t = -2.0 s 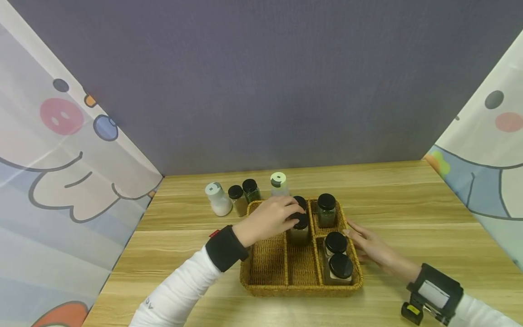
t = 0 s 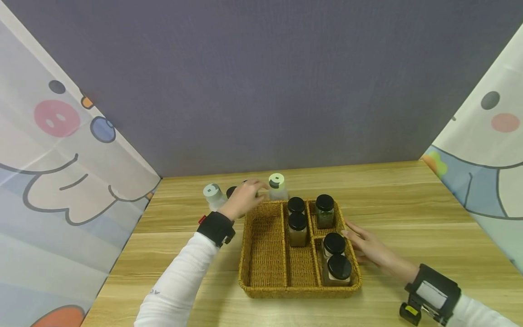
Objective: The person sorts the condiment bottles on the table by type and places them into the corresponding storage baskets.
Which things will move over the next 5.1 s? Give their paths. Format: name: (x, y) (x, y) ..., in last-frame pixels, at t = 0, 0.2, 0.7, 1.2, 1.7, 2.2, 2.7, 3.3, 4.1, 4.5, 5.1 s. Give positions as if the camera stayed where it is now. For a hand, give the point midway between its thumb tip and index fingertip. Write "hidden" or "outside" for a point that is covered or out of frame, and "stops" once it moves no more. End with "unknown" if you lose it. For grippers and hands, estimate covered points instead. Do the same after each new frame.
green spice jar with black lid: (250, 190) (250, 190) (250, 190) (252, 194) (251, 193) (251, 193) (252, 192) (252, 189) (265, 185) (274, 181) (298, 187)
left hand: (266, 195) (265, 194) (263, 189) (259, 188) (256, 189) (255, 190) (254, 189) (256, 181) (271, 174) (280, 173) (300, 175)

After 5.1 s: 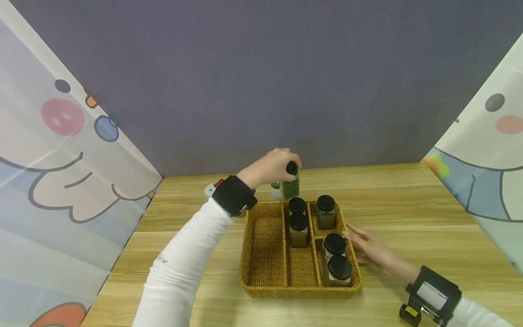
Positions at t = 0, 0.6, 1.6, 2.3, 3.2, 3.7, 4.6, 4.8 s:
green spice jar with black lid: (290, 182) (307, 189) (328, 206) (330, 216) (331, 224) stops
left hand: (300, 175) (319, 182) (343, 203) (346, 215) (345, 225) (344, 228) (343, 233) (342, 234)

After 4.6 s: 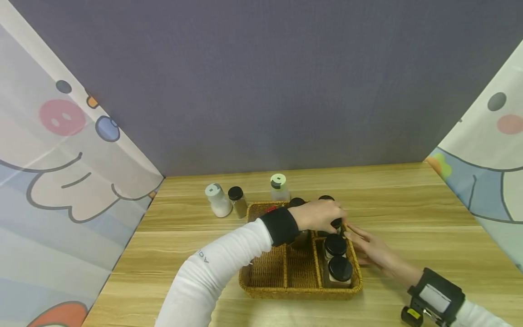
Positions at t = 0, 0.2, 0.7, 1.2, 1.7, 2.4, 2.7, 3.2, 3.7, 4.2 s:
left hand: (344, 235) (343, 235) (343, 236) (344, 235) (342, 232) (320, 199) (309, 189) (297, 183) (294, 182) (292, 183)

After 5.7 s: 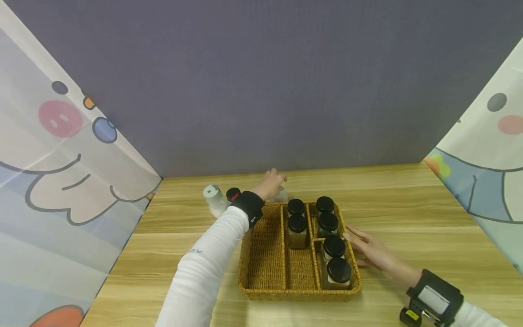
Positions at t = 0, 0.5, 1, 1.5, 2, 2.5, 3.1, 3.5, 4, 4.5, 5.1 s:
white shaker with pale green cap: (280, 193) (279, 192) (277, 188) (274, 186) (272, 184) (272, 187) (272, 190) (271, 194) (271, 199) (267, 206) (265, 214)
left hand: (286, 187) (286, 183) (283, 179) (281, 176) (279, 173) (280, 175) (280, 179) (278, 184) (277, 190) (272, 197) (269, 208)

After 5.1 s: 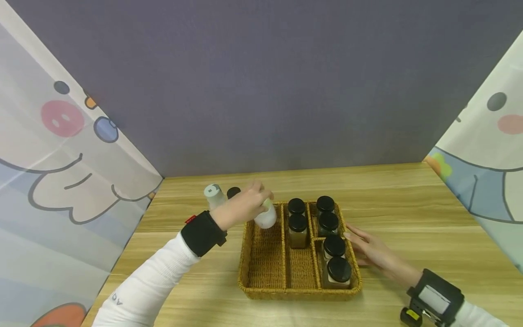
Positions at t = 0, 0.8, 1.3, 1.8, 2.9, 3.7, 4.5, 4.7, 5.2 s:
white shaker with pale green cap: (265, 213) (265, 220) stops
brown spice jar with black lid: (234, 193) (234, 193) (234, 193) (234, 193) (234, 193) (234, 193) (238, 203) stops
left hand: (270, 207) (270, 215) (270, 218) (272, 221) (273, 220) (252, 194) (242, 192) (242, 193) (241, 196)

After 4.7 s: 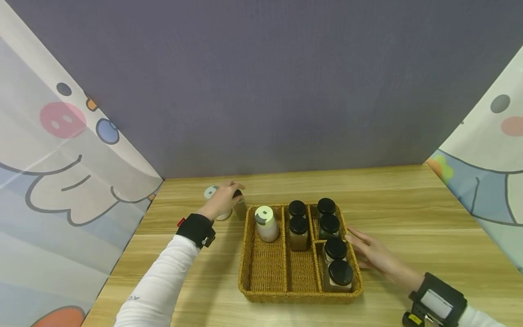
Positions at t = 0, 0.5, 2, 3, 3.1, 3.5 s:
brown spice jar with black lid: (239, 205) (240, 206) (239, 205) (239, 195) (240, 194) (242, 190)
left hand: (242, 195) (242, 198) (240, 197) (241, 186) (241, 185) (245, 181)

